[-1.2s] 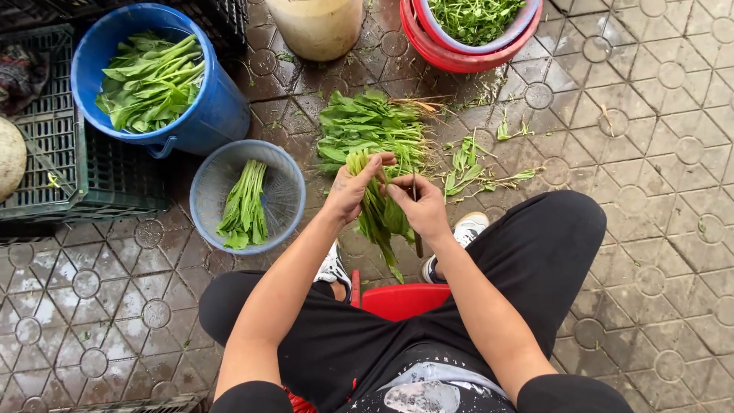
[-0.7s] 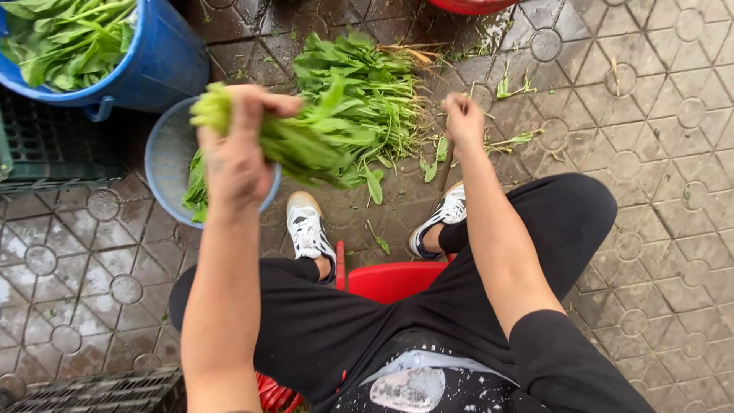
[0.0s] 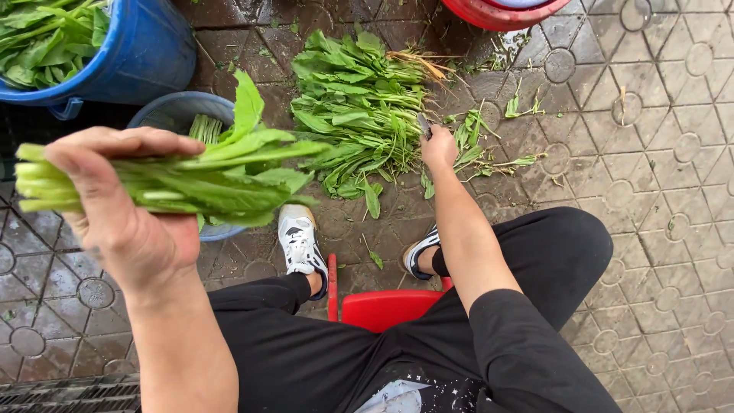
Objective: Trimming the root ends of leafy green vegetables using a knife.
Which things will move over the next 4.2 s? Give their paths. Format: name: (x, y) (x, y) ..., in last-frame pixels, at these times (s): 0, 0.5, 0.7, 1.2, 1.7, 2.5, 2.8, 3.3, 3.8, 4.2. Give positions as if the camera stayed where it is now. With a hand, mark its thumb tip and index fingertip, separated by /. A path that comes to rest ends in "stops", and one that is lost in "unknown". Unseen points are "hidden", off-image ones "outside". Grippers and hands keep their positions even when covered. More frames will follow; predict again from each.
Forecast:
bunch of leafy greens: (178, 178) (215, 218) (191, 213) (193, 206) (213, 189) (305, 149) (306, 157) (336, 220) (345, 235) (339, 236)
dark knife with wooden handle: (425, 130) (446, 173) (442, 124) (415, 113) (456, 154) (437, 211) (437, 216) (386, 227) (393, 219) (377, 221)
broad-leaved green plant: hidden hidden hidden (359, 124) (368, 165) (340, 160) hidden hidden hidden hidden
left hand: (67, 153)/(122, 144) (154, 176)/(196, 169) (151, 183)/(165, 138) (199, 153)/(208, 136) (322, 154)/(322, 140) (389, 164)/(389, 159) (384, 177)/(393, 170) (355, 181)/(355, 178) (345, 205)/(351, 189) (338, 227)/(346, 212)
right hand: (422, 136)/(429, 138) (436, 156)/(441, 154) (437, 123)/(434, 120) (405, 116)/(414, 119) (427, 142)/(423, 139) (432, 171)/(429, 157) (439, 155)/(435, 144) (352, 198)/(361, 183) (350, 207)/(349, 197) (361, 182)/(357, 180)

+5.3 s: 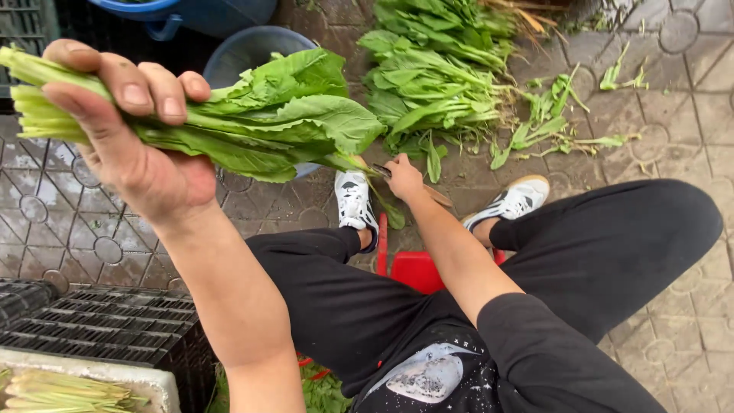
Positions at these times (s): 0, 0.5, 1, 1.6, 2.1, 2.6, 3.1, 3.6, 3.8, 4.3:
bunch of leafy greens: (212, 120) (237, 126) (438, 176) (431, 170) (410, 161) (445, 183) (438, 195) (422, 181) (437, 201) (433, 225)
dark knife with wooden handle: (407, 184) (492, 140) (571, 164) (524, 194) (514, 212) (494, 179) (492, 167) hidden hidden hidden
slender leafy green plant: hidden (396, 136) (481, 147) hidden hidden hidden hidden hidden hidden hidden
left hand: (61, 93)/(89, 66) (311, 77)/(310, 69) (516, 159)/(507, 151) (499, 160)/(488, 162) (472, 161)/(463, 162) (490, 130)/(480, 131) (446, 133)/(455, 124) (455, 132)/(453, 136) (470, 148)/(466, 151) (472, 189)/(468, 184)
right hand: (384, 177)/(387, 168) (455, 117)/(456, 118) (568, 104)/(564, 105) (530, 130)/(532, 124) (508, 149)/(507, 138) (458, 158)/(473, 147) (448, 168)/(449, 153) (531, 131)/(534, 68) (508, 97)/(489, 46) (461, 114)/(451, 70)

